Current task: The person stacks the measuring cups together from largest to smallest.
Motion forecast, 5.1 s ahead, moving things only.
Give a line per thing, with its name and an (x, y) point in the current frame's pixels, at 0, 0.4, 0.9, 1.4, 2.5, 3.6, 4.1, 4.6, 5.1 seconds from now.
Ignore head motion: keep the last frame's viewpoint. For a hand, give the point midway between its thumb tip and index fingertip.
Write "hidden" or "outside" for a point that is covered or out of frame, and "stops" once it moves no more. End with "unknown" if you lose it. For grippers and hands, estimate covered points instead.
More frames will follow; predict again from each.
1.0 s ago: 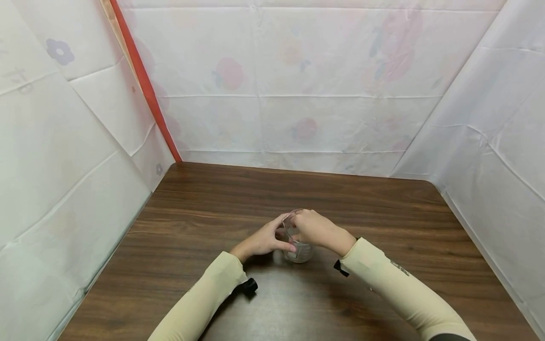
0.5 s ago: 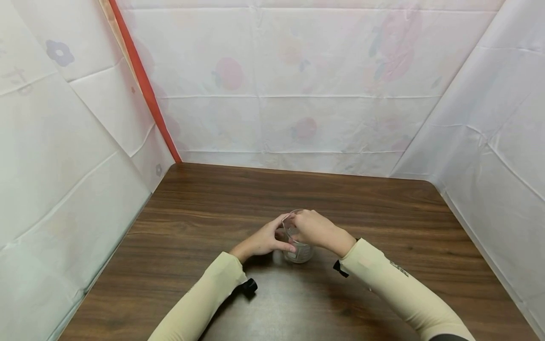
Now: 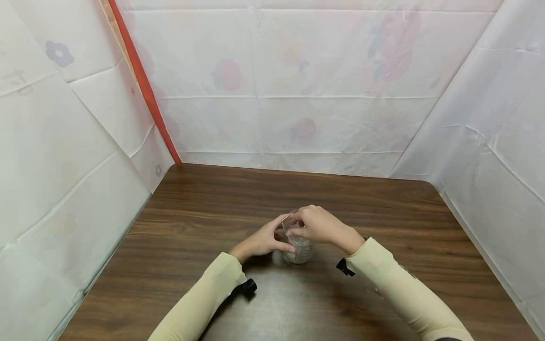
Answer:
right hand: (280, 231) (280, 230) (283, 226) (286, 224) (294, 217) (306, 230) (305, 234) (300, 236) (298, 238)

